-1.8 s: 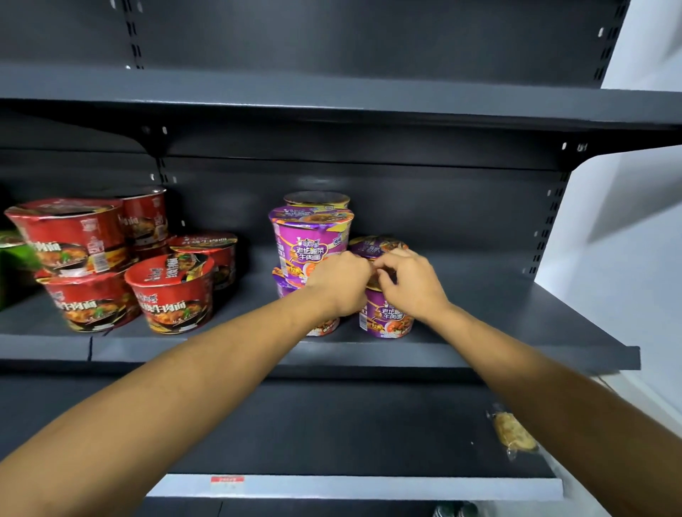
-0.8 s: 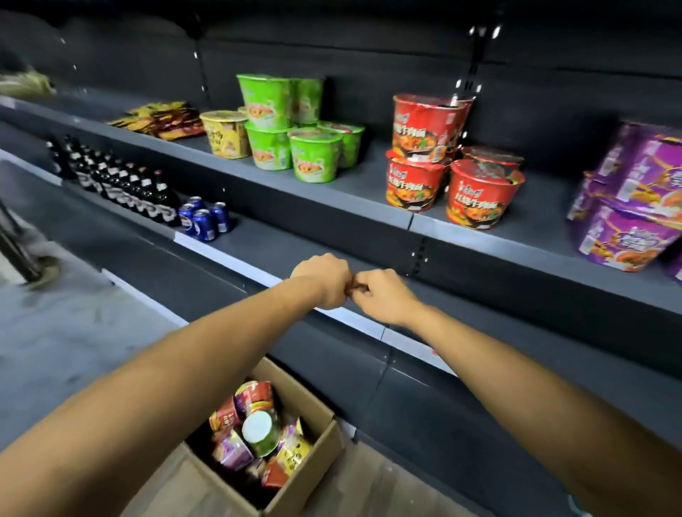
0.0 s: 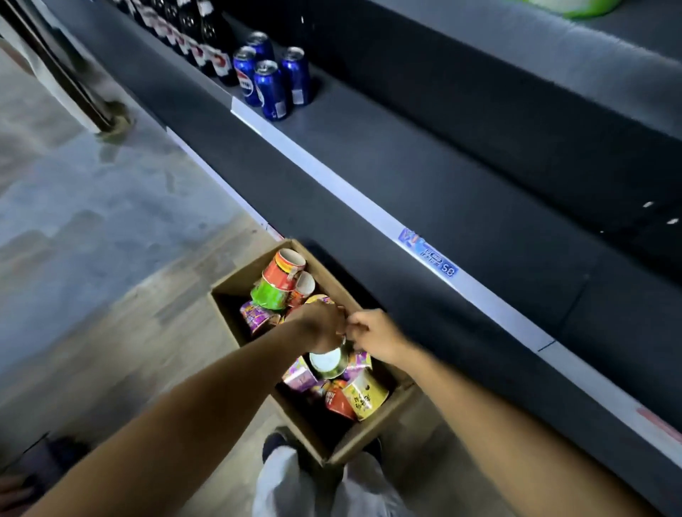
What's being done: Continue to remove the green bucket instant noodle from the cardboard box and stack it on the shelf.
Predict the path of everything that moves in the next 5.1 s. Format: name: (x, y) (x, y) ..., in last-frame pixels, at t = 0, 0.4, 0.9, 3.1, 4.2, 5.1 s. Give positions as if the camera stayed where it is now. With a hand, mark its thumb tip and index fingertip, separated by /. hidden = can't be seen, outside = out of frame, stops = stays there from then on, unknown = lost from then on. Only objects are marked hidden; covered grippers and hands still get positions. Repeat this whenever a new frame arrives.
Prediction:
green instant noodle bucket: (327, 361) (327, 361) (329, 359) (382, 214) outside outside
left hand: (344, 331)/(342, 320) (332, 353)/(332, 340) (325, 351)/(316, 343) (382, 190)/(384, 202) unknown
right hand: (349, 334)/(344, 339) (332, 352)/(327, 352) (335, 357)/(347, 357) (384, 179)/(450, 172) unknown

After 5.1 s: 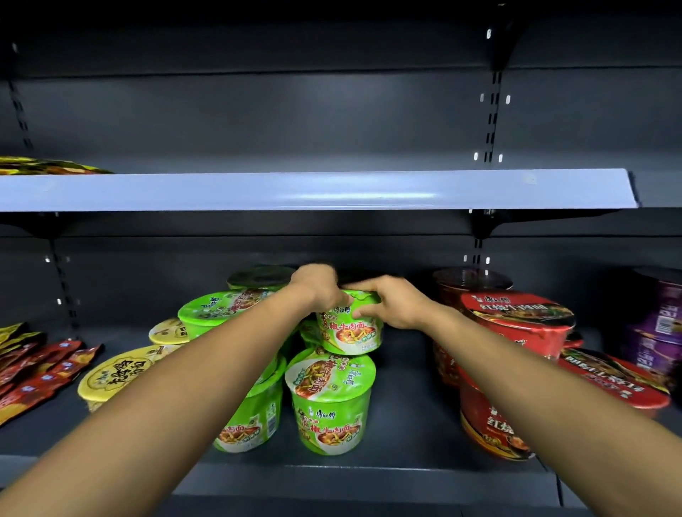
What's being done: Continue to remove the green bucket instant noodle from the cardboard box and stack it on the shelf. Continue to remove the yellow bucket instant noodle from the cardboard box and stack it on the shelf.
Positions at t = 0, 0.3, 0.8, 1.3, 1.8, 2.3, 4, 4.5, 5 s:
green instant noodle bucket: (351, 323) (342, 318) (337, 315) (337, 315) (336, 315) (336, 313) hidden hidden hidden
left hand: (356, 293)/(335, 289) (342, 292)/(325, 286) (344, 293)/(322, 279) (349, 290)/(325, 273) (342, 292)/(322, 275) (319, 288)/(325, 272) outside outside outside
right hand: (354, 315)/(342, 285) (343, 309)/(336, 281) (340, 305)/(333, 274) (351, 306)/(333, 276) (341, 305)/(333, 274) (354, 304)/(352, 259) outside outside outside

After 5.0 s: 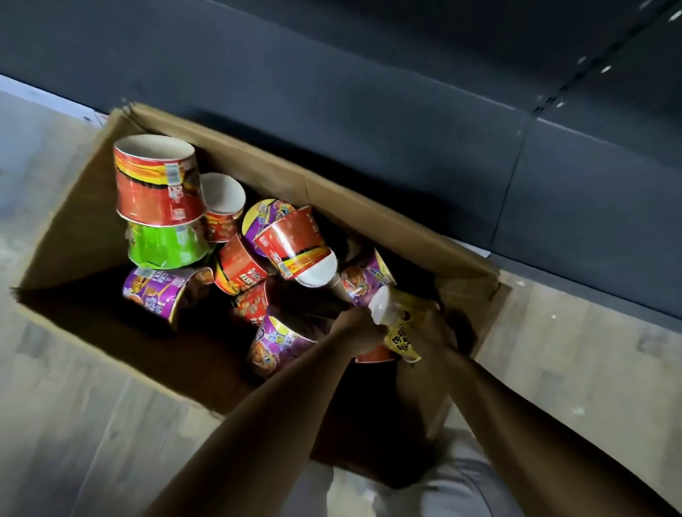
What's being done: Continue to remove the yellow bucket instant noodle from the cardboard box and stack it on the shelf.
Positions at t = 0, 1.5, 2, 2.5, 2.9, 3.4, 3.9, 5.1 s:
yellow instant noodle bucket: (403, 323) (359, 381) hidden hidden hidden hidden hidden hidden
right hand: (413, 321)/(425, 315) (400, 310)/(387, 307) unknown

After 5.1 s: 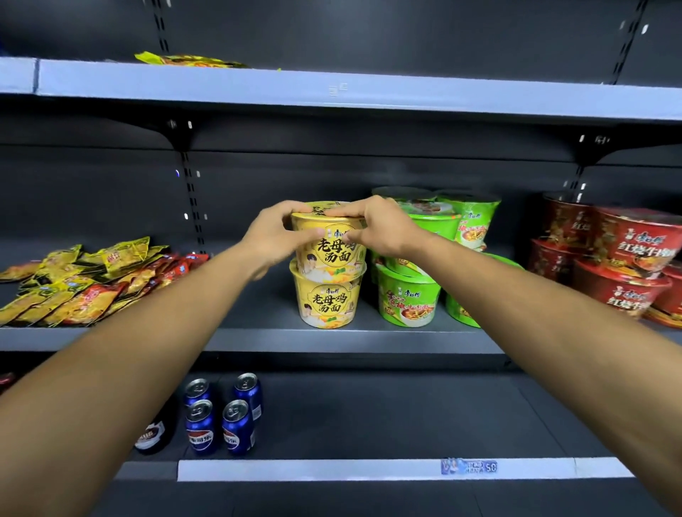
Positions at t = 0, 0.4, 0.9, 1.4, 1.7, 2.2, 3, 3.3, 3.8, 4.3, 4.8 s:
yellow instant noodle bucket: (329, 242) (328, 237) (329, 238) (337, 238) (336, 238) (338, 238) (333, 227) (335, 227) (338, 220) (338, 220) (322, 213)
left hand: (322, 231)/(312, 209) (318, 245)/(302, 199) (330, 293)/(322, 262) (299, 277)/(299, 254) (298, 231)/(313, 247) (310, 236)/(332, 249) (329, 195)/(319, 183) (327, 226)/(325, 196) (328, 212)/(317, 196) (330, 212)/(314, 204) (320, 252)/(323, 252)
right hand: (342, 237)/(326, 209) (336, 231)/(327, 204) (337, 233)/(328, 204) (347, 225)/(339, 209) (347, 223)/(338, 207) (346, 225)/(341, 210) (340, 206)/(335, 198) (353, 204)/(341, 200) (346, 198)/(346, 191) (341, 204)/(340, 192) (326, 216)/(315, 211)

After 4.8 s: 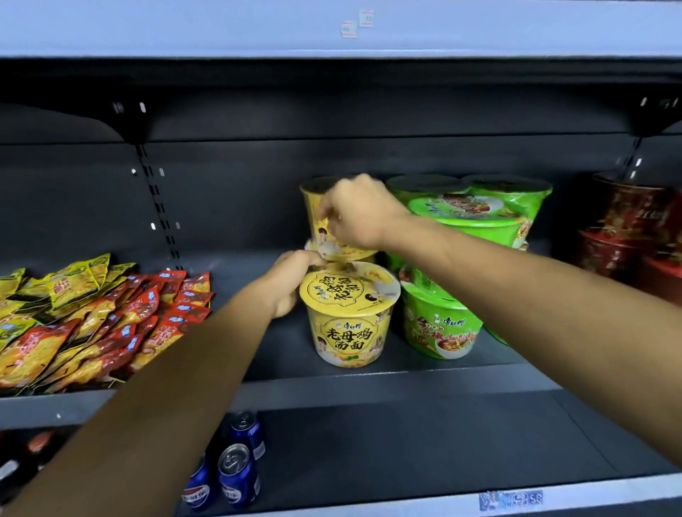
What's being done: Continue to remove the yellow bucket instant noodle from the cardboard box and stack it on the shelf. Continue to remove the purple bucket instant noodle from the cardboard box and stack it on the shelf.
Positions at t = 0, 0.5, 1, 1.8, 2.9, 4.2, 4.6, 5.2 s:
yellow instant noodle bucket: (325, 216) (343, 219) stops
left hand: (325, 268)/(329, 266) (331, 286)/(331, 293) (324, 271)/(323, 295) (407, 393)/(400, 412) outside outside outside outside
right hand: (333, 225)/(317, 218) (352, 322)/(333, 281) (364, 327)/(338, 271) (543, 465)/(528, 475) outside outside outside outside

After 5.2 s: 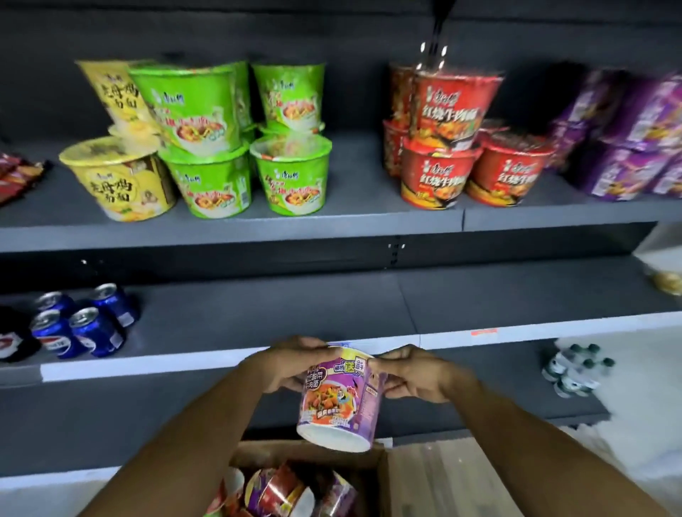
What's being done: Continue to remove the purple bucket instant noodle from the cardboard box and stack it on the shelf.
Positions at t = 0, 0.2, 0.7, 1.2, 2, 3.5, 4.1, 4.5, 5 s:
purple instant noodle bucket: (341, 400) (378, 372) (523, 311) (679, 265) outside outside outside outside outside
left hand: (343, 350)/(338, 358) (379, 324)/(371, 334) (527, 256)/(509, 263) outside/(655, 217) outside outside outside outside (676, 72)/(674, 66)
right hand: (368, 364)/(365, 375) (407, 336)/(401, 345) (548, 277)/(526, 272) outside/(662, 226) outside outside outside outside/(674, 76) outside/(674, 63)

